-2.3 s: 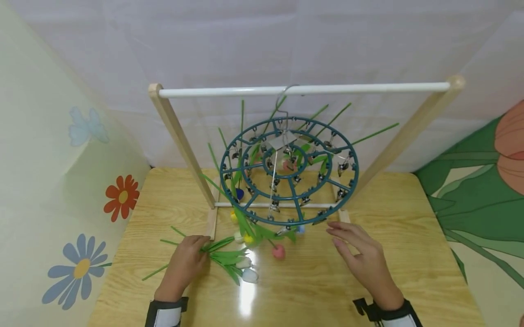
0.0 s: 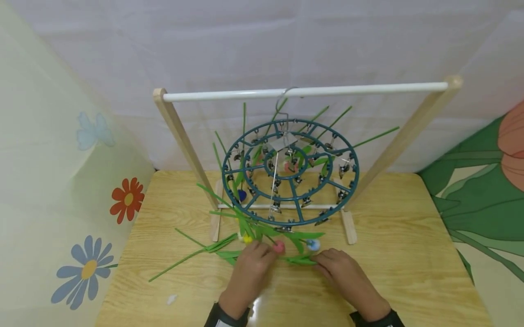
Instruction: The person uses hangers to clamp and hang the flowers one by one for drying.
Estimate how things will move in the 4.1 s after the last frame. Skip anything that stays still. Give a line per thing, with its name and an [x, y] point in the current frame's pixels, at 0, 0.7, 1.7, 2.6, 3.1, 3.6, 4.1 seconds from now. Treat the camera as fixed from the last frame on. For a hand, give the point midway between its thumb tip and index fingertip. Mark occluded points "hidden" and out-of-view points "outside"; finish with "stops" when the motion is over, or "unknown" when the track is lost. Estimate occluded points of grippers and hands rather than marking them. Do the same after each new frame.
pale blue tulip: [286, 260] [284, 250] [287, 251] [277, 236] [272, 235] stops
white tulip: [206, 249] [206, 249] [206, 249] [206, 249] [206, 249] [206, 249] [217, 246]
left hand: [286, 256] [306, 257] [316, 259] [323, 241] [325, 240] [290, 251] [232, 252]
right hand: [323, 266] [320, 262] [332, 220] [324, 231] [320, 232] [329, 233] [360, 225]

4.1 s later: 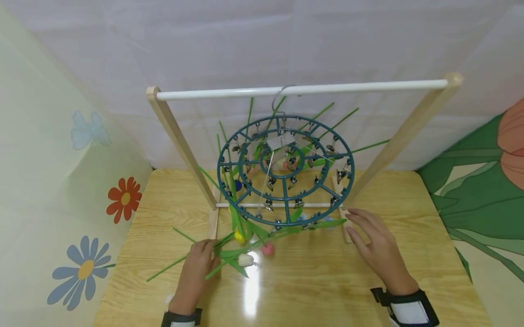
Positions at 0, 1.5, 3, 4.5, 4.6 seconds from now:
white tulip: [213, 246] [222, 256] [264, 249] [259, 246] [267, 247]
left hand: [229, 251] [229, 258] [288, 256] [300, 261] [303, 260]
right hand: [358, 224] [319, 264] [308, 268] [331, 224] [331, 225]

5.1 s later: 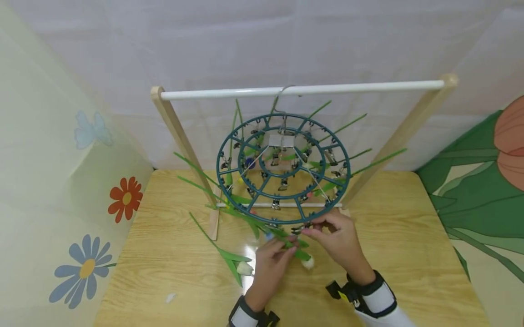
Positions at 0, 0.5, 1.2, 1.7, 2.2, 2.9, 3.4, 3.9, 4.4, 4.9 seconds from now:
white tulip: hidden [268, 230] [274, 228] [280, 225] stops
white tulip: [219, 250] [219, 250] [219, 250] [219, 250] [219, 250] [234, 256] [270, 263] [283, 261] [286, 247] [288, 243]

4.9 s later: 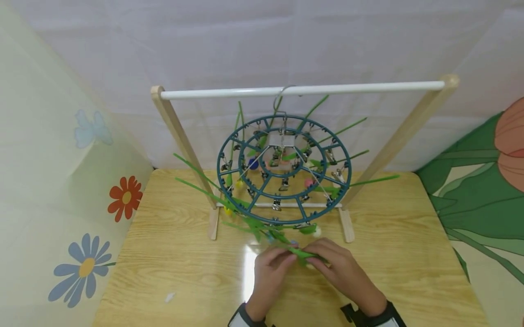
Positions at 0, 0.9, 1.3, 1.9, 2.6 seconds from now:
white tulip: [285, 247] [282, 265] [289, 250] [276, 237] [297, 231]
left hand: [306, 254] [314, 262] [316, 252] [309, 236] [312, 233]
right hand: [315, 258] [338, 202] [329, 215] [315, 229] [314, 230]

